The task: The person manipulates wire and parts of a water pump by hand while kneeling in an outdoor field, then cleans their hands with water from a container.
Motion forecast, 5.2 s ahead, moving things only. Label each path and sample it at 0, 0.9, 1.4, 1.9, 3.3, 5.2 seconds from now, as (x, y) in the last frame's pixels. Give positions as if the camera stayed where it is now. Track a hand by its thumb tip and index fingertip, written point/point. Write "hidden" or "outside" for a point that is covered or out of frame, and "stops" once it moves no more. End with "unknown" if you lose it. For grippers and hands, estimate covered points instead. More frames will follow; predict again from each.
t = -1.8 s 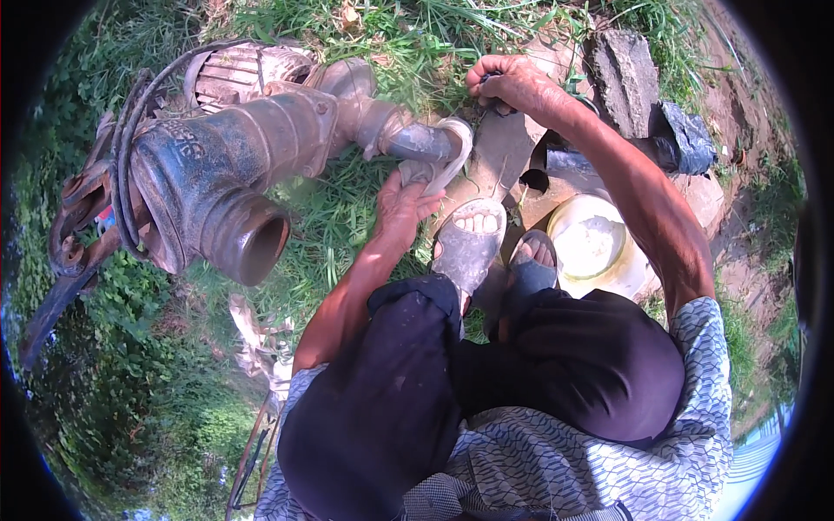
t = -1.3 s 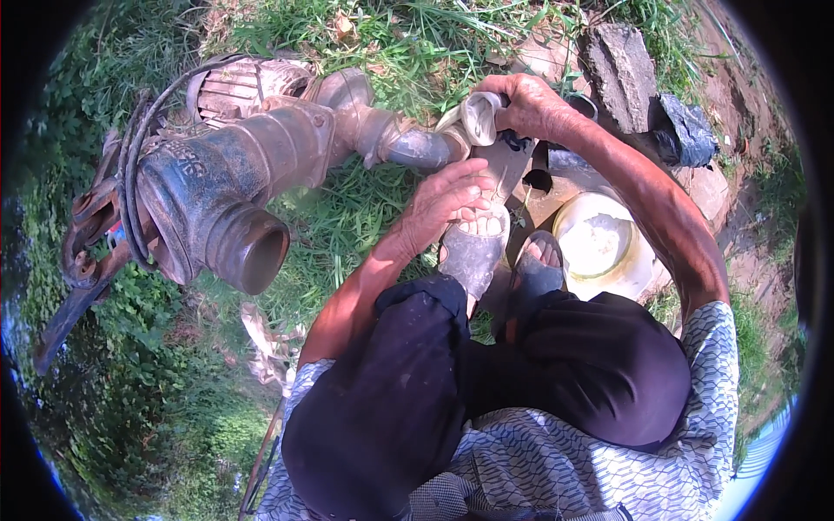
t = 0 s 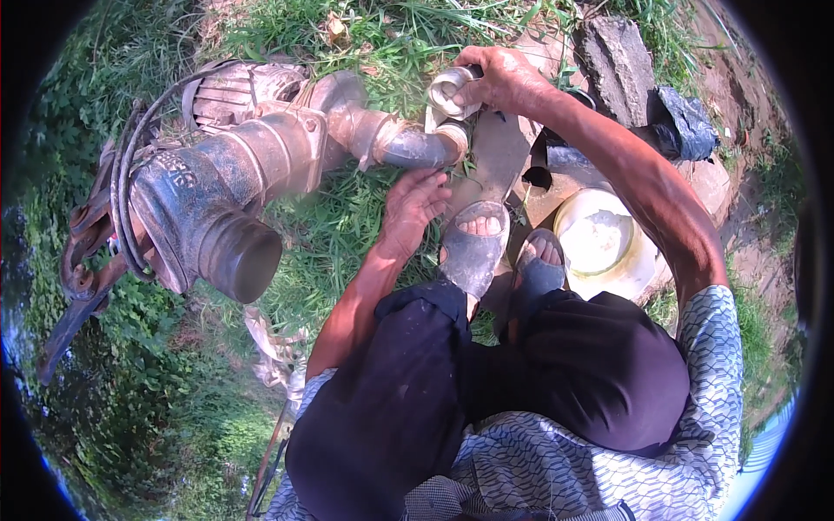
whitish plastic wrapping strip: (450, 92) (490, 200) (486, 152) (513, 192) (494, 183) (512, 146)
black rubber strip: (474, 72) (520, 136) (546, 181) (530, 162) hidden hidden
short black pipe piece: (577, 103) (577, 103) (577, 103) (577, 103) (577, 103) (551, 163)
left hand: (436, 183)/(441, 169) (483, 210)/(489, 180) (499, 164)/(494, 135) (514, 182)/(525, 161) (499, 192)/(495, 157) (526, 162)/(514, 127)
right hand: (461, 98)/(461, 73) (488, 211)/(498, 177) (562, 152)/(536, 149) (525, 173)/(522, 144) (519, 224)/(514, 192) (546, 177)/(545, 109)

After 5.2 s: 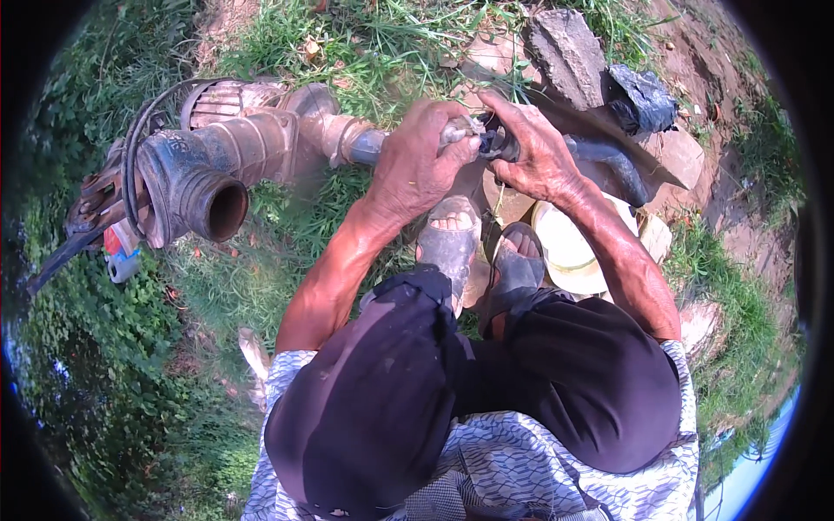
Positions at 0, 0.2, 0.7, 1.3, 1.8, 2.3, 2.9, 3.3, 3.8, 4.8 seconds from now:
whitish plastic wrapping strip: (457, 132) (461, 133) (455, 156) (457, 162) (463, 150) (470, 144) (450, 145) (453, 141) (480, 152) (514, 43)
short black pipe piece: (496, 142) (478, 148) (475, 168) (477, 169) hidden hidden (466, 158) hidden hidden (508, 70)
rusty water pump with motor: (241, 147) (241, 147) (241, 147) (241, 147) (241, 147) (241, 147) (241, 147) (241, 147) (241, 147) (228, 159)
left hand: (472, 144)/(458, 115) (466, 142)/(458, 113) (451, 175)/(466, 131) (446, 187)/(464, 132) (456, 168)/(458, 128) (446, 165)/(455, 128) (429, 156)/(438, 127) (437, 141)/(445, 120) (475, 154)/(471, 114) (319, 142)/(339, 133)
right hand: (502, 163)/(486, 95) (480, 161)/(462, 96) (478, 180)/(462, 134) (470, 182)/(450, 134) (459, 171)/(443, 126) (465, 165)/(453, 124) (455, 165)/(434, 121) (458, 168)/(447, 114) (474, 154)/(462, 125) (489, 81)/(500, 51)

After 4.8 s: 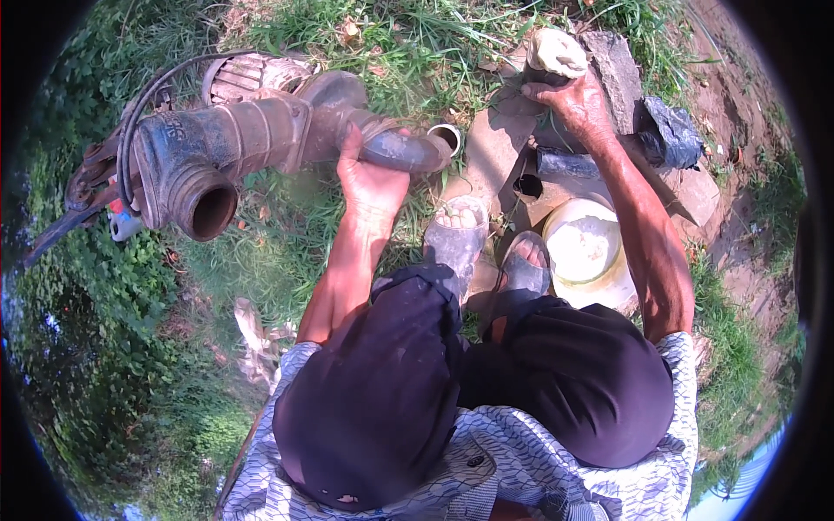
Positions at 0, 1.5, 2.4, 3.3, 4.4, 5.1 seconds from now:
whitish plastic wrapping strip: (556, 55) (445, 142) hidden (428, 143) stops
short black pipe piece: (547, 81) hidden hidden (459, 143) stops
rusty water pump with motor: (254, 135) (286, 193) (289, 198) (255, 206) (269, 195) (267, 190)
crumpled black plastic cover: (670, 134) (670, 134) (670, 134) (641, 115) (521, 186) (534, 188)
left hand: (347, 125)/(369, 118) (360, 182)/(375, 171) (355, 189)/(369, 175) (339, 180)/(358, 166) (340, 181)/(358, 165) (348, 185)/(360, 177)
right hand: (527, 90)/(542, 61) (451, 116)/(434, 115) (408, 162)/(417, 153) (650, 150)/(663, 108) (528, 196)/(530, 179) (522, 193)/(527, 188)

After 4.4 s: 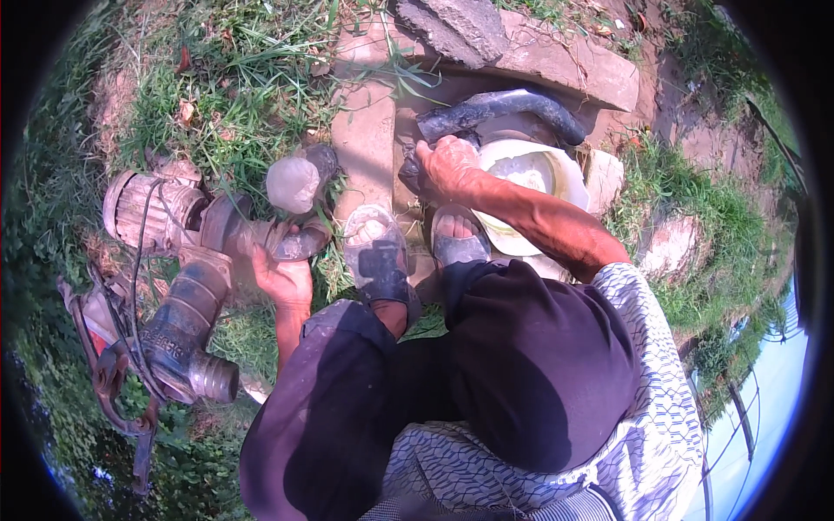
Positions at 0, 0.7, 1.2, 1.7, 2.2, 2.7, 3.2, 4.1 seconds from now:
crumpled black plastic cover: (417, 167) (429, 163) (448, 183) stops
left hand: (252, 247)/(262, 223) (262, 246)/(272, 231) (330, 207)/(364, 199) (368, 69)/(409, 60) (357, 47)/(383, 63) (339, 71)/(389, 66) (312, 41)/(374, 23) (406, 91)/(412, 83)
right hand: (437, 168)/(432, 150) (430, 168)/(432, 160) (546, 168)/(544, 167) (385, 80)/(391, 71) (362, 105)/(354, 88) (529, 150)/(520, 164) outside (535, 161)/(526, 167)

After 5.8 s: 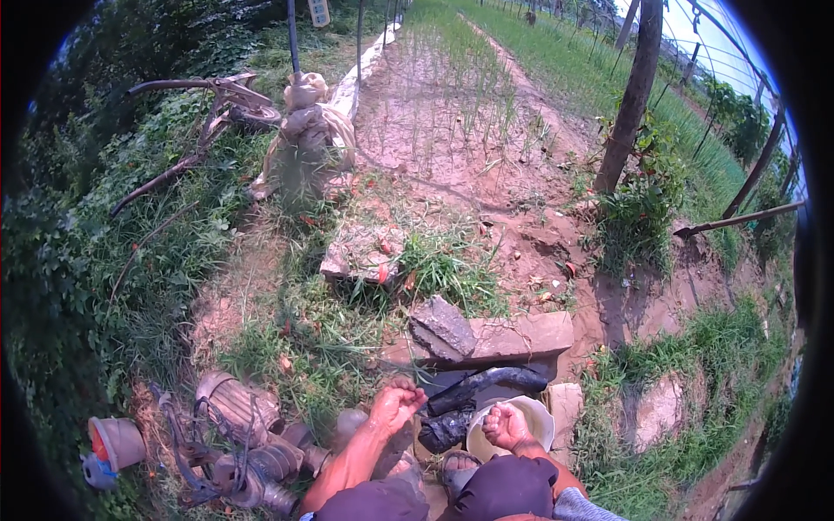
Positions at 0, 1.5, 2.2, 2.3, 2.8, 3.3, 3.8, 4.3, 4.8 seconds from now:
left hand: (411, 393)/(407, 381) outside unknown
right hand: (498, 402)/(500, 413) outside unknown

